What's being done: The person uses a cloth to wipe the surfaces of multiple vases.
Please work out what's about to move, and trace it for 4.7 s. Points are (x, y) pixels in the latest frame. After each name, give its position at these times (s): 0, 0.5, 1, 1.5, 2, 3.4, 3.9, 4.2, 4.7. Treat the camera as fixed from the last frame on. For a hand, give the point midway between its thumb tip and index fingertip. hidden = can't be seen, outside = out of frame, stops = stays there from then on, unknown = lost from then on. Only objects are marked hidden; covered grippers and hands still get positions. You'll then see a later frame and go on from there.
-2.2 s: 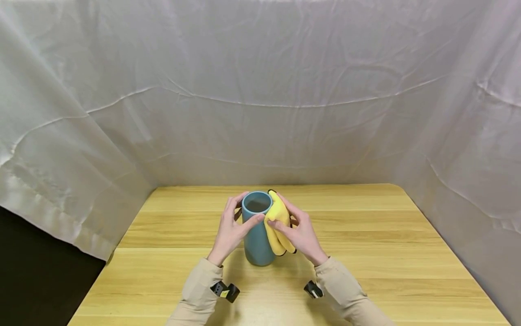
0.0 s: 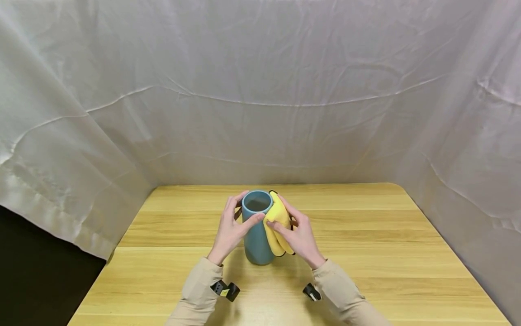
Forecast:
yellow cloth with black trim: (278, 225) (279, 228) (282, 242) (281, 241) (278, 224) (282, 241) (280, 233) (278, 223) (278, 223)
right hand: (274, 208) (276, 212) (278, 227) (278, 225) (274, 208) (278, 227) (276, 217) (274, 207) (275, 208)

